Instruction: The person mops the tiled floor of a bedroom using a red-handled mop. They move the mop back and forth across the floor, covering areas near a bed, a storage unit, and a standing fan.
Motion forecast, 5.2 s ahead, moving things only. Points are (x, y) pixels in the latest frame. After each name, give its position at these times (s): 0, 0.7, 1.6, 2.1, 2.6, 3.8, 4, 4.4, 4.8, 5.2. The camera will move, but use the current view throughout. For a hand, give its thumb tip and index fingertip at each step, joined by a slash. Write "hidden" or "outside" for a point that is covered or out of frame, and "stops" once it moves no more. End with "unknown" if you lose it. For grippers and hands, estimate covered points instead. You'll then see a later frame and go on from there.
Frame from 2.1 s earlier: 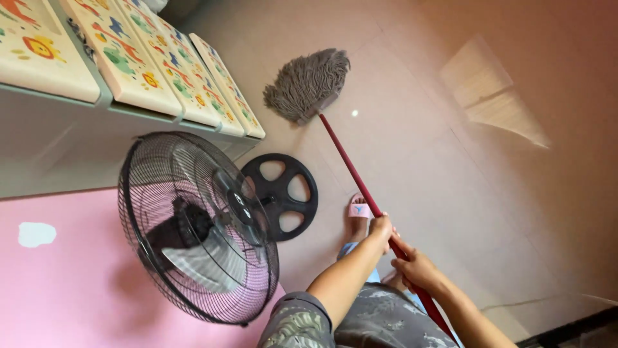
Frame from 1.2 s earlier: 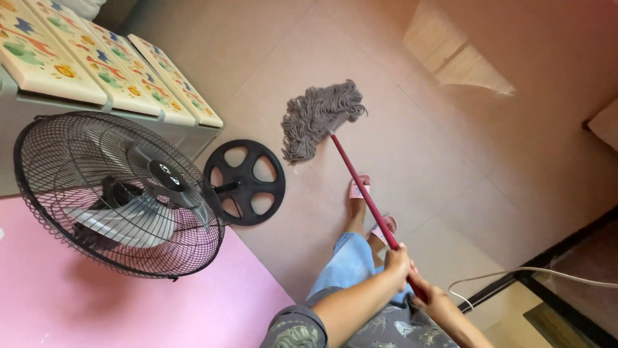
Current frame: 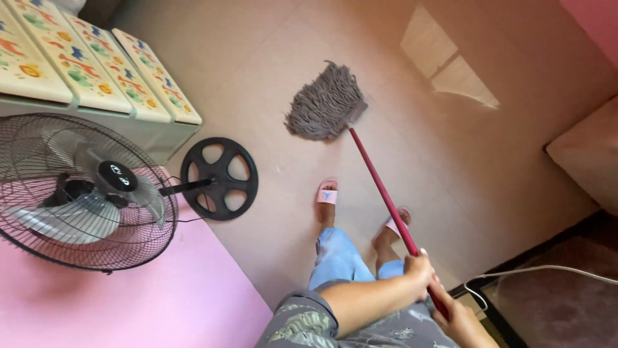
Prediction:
red-handled string mop: (375, 177) (363, 117) (366, 51) (440, 126) (423, 57) (466, 21) (501, 59) (500, 28) outside outside
left hand: (418, 247)/(427, 260) (400, 178)/(409, 191) (405, 113)/(410, 126) (498, 204)/(506, 217) (464, 122)/(474, 134) (512, 92)/(520, 102) (557, 129)/(561, 142) (550, 97)/(556, 106) (500, 5)/(500, 26) outside
right hand: (432, 313)/(428, 276) (410, 230)/(402, 200) (420, 138)/(410, 118) (531, 271)/(519, 234) (496, 156)/(480, 134) (555, 122)/(535, 97) (589, 185)/(578, 152) (591, 134)/(572, 110) (537, 5)/outside outside

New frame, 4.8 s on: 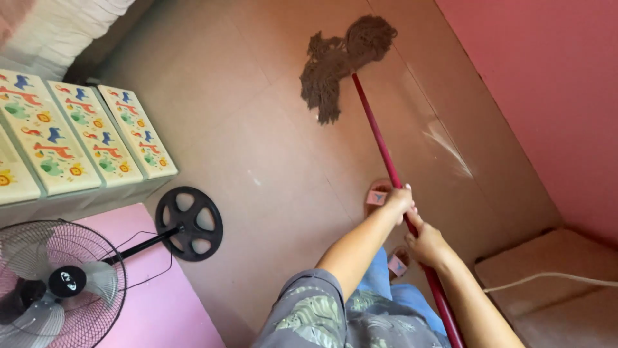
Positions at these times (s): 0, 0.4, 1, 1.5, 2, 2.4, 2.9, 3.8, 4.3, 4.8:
red-handled string mop: (376, 130) (380, 90) (462, 174) (443, 122) (401, 14) (432, 61) (491, 190) (410, 80) (406, 111) (396, 258)
left hand: (410, 183)/(411, 196) (413, 140)/(419, 155) (512, 258)/(514, 268) (479, 193)/(485, 207) (424, 74)/(428, 89) (454, 128)/(457, 145) (513, 278)/(503, 284) (416, 143)/(415, 152) (408, 183)/(406, 193) (353, 318)/(345, 314)
right hand: (405, 235)/(406, 209) (412, 183)/(412, 158) (522, 326)/(522, 288) (489, 250)/(487, 216) (422, 97)/(423, 75) (454, 167)/(457, 145) (509, 342)/(517, 310) (402, 178)/(411, 155) (385, 225)/(402, 199) outside/(338, 341)

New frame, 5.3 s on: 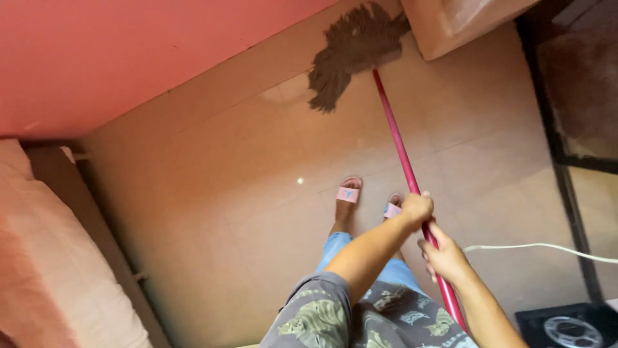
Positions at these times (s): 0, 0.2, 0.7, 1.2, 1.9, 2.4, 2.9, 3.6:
red-handled string mop: (394, 128) (382, 97) (392, 139) (405, 215) (393, 108) (390, 103) (398, 211) (387, 141)
left hand: (431, 194)/(424, 206) (409, 154)/(403, 167) (416, 211)/(414, 220) (428, 296)/(428, 306) (410, 162)/(405, 174) (401, 158)/(398, 169) (414, 278)/(415, 287) (396, 192)/(396, 206)
right hand: (420, 242)/(423, 218) (390, 199)/(394, 180) (405, 266)/(410, 242) outside/(432, 330) (397, 207)/(397, 189) (399, 207)/(398, 188) (416, 341)/(420, 308) (393, 245)/(396, 218)

